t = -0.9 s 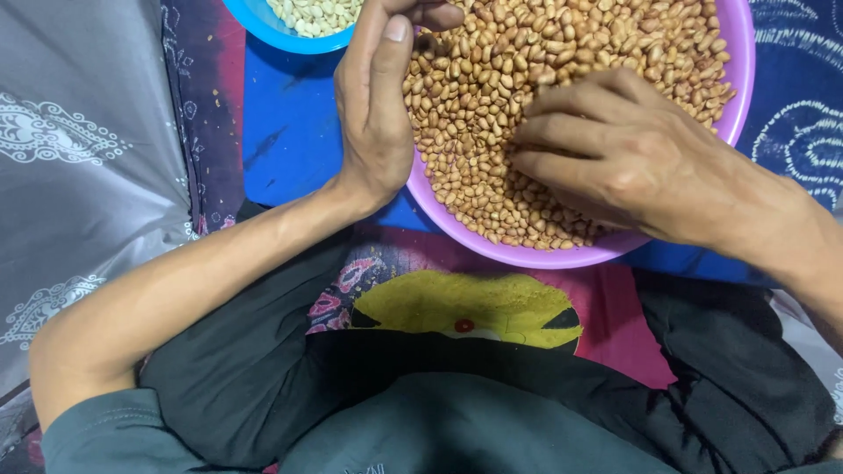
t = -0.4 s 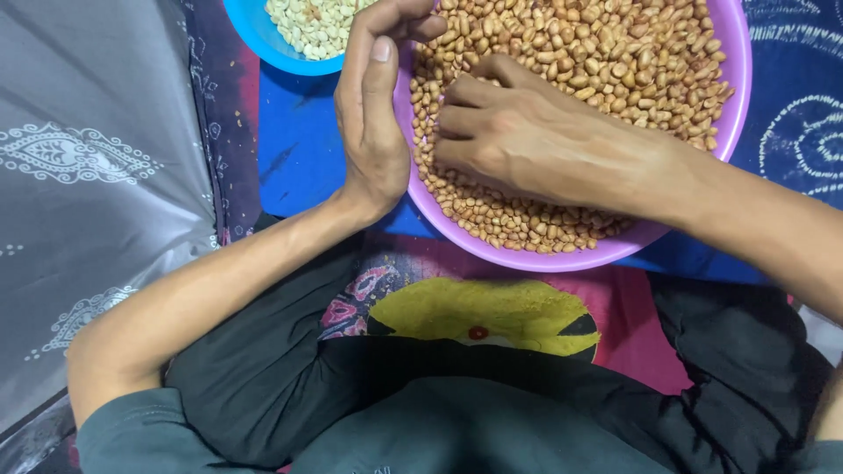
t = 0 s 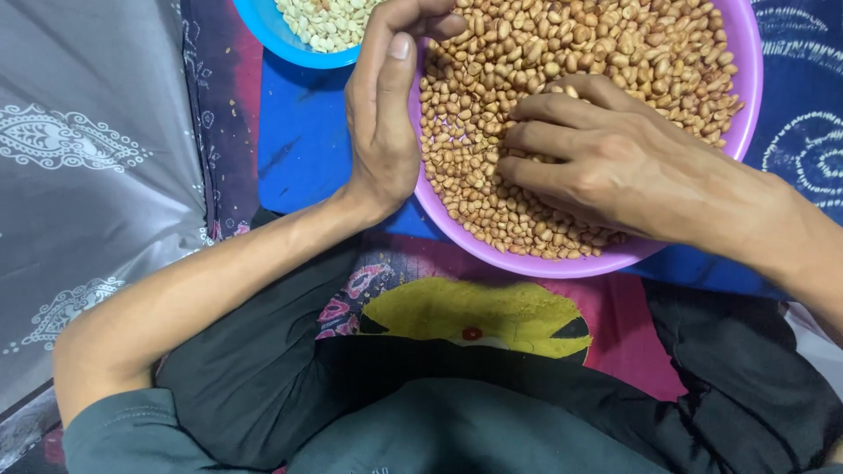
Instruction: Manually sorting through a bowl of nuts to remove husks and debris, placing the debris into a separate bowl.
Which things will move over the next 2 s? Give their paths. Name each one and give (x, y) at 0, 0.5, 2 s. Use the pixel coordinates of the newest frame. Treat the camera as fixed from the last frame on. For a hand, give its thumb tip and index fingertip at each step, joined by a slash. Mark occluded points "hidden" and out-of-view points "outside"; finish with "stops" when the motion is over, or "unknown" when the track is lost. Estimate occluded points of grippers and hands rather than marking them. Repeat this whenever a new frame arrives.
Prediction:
left hand: (397, 50)/(443, 3) (412, 50)/(451, 3) (490, 159)/(496, 161)
right hand: (554, 191)/(509, 162) (462, 149)/(454, 57) (566, 171)/(535, 142)

